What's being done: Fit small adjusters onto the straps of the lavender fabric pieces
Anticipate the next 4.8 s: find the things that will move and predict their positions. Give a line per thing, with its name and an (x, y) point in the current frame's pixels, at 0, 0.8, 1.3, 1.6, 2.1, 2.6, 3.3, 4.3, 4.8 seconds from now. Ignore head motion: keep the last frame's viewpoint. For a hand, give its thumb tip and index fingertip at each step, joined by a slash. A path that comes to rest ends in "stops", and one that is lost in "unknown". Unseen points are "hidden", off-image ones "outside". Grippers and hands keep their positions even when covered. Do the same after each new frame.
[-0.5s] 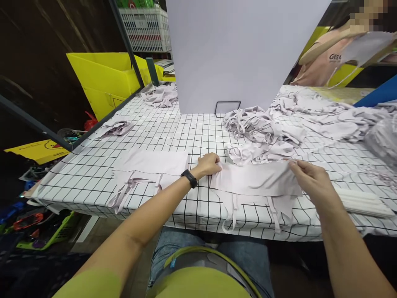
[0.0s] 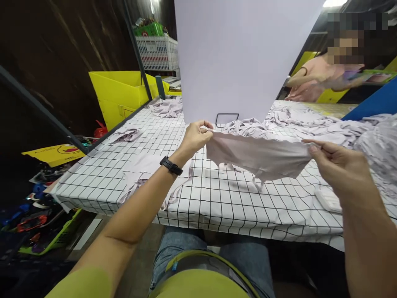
lavender strapped fabric piece: (259, 156) (149, 172) (158, 163) stops
lavender strapped fabric piece: (243, 160) (243, 160) (243, 160) (242, 160) (239, 173) (234, 175) (251, 176) (317, 191) (389, 184)
left hand: (209, 138)/(214, 132) (123, 161)/(126, 156) (139, 152)/(139, 148) (191, 158)/(195, 155) (221, 177)/(226, 179) (222, 167)/(219, 167) (221, 172)/(227, 173) (344, 145)/(304, 148) outside

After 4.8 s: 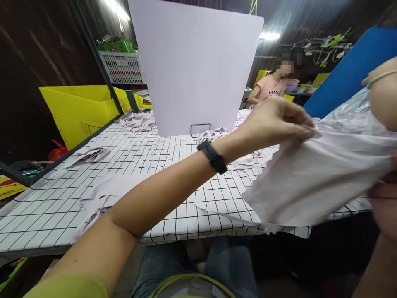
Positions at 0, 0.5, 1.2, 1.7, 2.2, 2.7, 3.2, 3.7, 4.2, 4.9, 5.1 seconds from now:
lavender strapped fabric piece: (316, 178) (238, 196) (219, 202) (226, 194) (246, 236) (220, 192) (211, 192) (209, 191) (210, 193) (219, 193) (218, 194)
small orange-handled tool: hidden hidden hidden hidden hidden hidden hidden hidden outside (262, 276) (258, 262)
left hand: (317, 133)/(317, 134) (217, 174)/(217, 173) (190, 184)/(194, 179) (189, 173)/(192, 170) (181, 195)/(178, 190) (197, 180)/(201, 175) (250, 203)/(253, 202) (250, 215)/(251, 200) (250, 214)/(251, 200) (259, 240)/(260, 245) (250, 239)/(255, 241)

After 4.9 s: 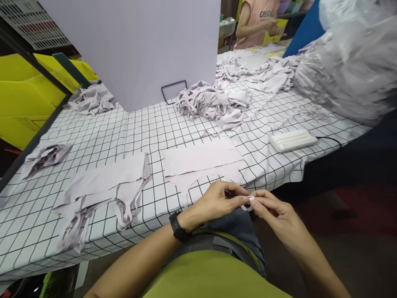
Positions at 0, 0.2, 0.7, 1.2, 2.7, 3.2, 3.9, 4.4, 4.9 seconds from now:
small orange-handled tool: (255, 228) (250, 219) (246, 200) (229, 173) hidden hidden hidden hidden (229, 270)
left hand: (250, 199)/(252, 202) (242, 200)/(246, 201) (223, 174)/(223, 175) (219, 163)/(220, 165) (216, 165)/(217, 168) (188, 191)/(189, 186) (188, 197)/(187, 191) stops
right hand: (250, 201)/(247, 211) (240, 200)/(240, 212) (231, 181)/(233, 189) (223, 159)/(226, 168) (225, 165)/(229, 172) (186, 215)/(189, 219) (189, 216)/(193, 212) (196, 234)/(201, 244) (229, 245)/(219, 239)

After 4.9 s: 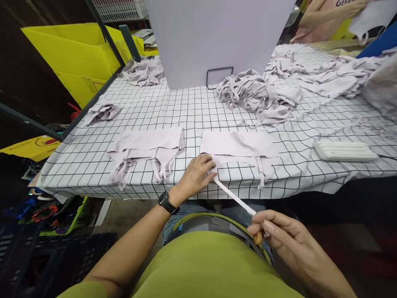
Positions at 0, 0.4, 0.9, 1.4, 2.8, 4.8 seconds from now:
lavender strapped fabric piece: (239, 147) (239, 146) (240, 144) (239, 145) (241, 144) (252, 127)
small orange-handled tool: (258, 238) (240, 197) (239, 192) (238, 187) (235, 158) hidden
left hand: (216, 173)/(216, 170) (229, 181)/(236, 178) (238, 181)/(237, 187) (230, 171)/(229, 176) (228, 153)/(227, 159) (194, 110)/(197, 103)
right hand: (262, 217)/(249, 213) (249, 192)/(239, 185) (236, 182)/(225, 190) (231, 174)/(229, 180) (227, 146)/(233, 155) (308, 113)/(304, 112)

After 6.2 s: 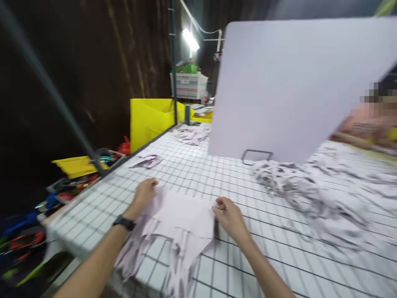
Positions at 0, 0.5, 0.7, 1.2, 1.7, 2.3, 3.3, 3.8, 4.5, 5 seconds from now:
lavender strapped fabric piece: (181, 222) (173, 214) stops
lavender strapped fabric piece: hidden (339, 218) (328, 212) (298, 232) (282, 256) (311, 263) (321, 285) (293, 270) (305, 255) (278, 241)
right hand: (219, 206)/(219, 204) (285, 176)/(290, 174) (300, 170)/(306, 167) (289, 267)/(271, 256) (303, 242)/(306, 238) (354, 249)/(343, 248) (349, 248)/(353, 260) (311, 267)/outside (366, 263)/(361, 261) (384, 273)/(389, 269)

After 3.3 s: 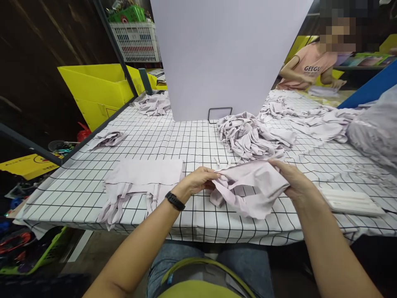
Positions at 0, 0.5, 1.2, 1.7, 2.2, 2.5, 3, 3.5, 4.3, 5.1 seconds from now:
lavender strapped fabric piece: (249, 187) (234, 184) (239, 172) (221, 169) (243, 167) (261, 162) (238, 179) (236, 177) (244, 178) (274, 192)
left hand: (225, 177)/(223, 181) (223, 166)/(225, 163) (221, 165)/(221, 157) (217, 150)/(218, 147) (237, 175)/(237, 157) (221, 173)/(218, 172) (222, 164)/(218, 162) (221, 162)/(217, 160) (238, 159)/(239, 158) (281, 190)/(269, 164)
right hand: (264, 158)/(266, 165) (239, 177)/(240, 196) (264, 160)/(266, 163) (281, 166)/(285, 164) (243, 149)/(243, 157) (274, 137)/(272, 144) (235, 189)/(242, 196) (251, 183)/(246, 183) unknown

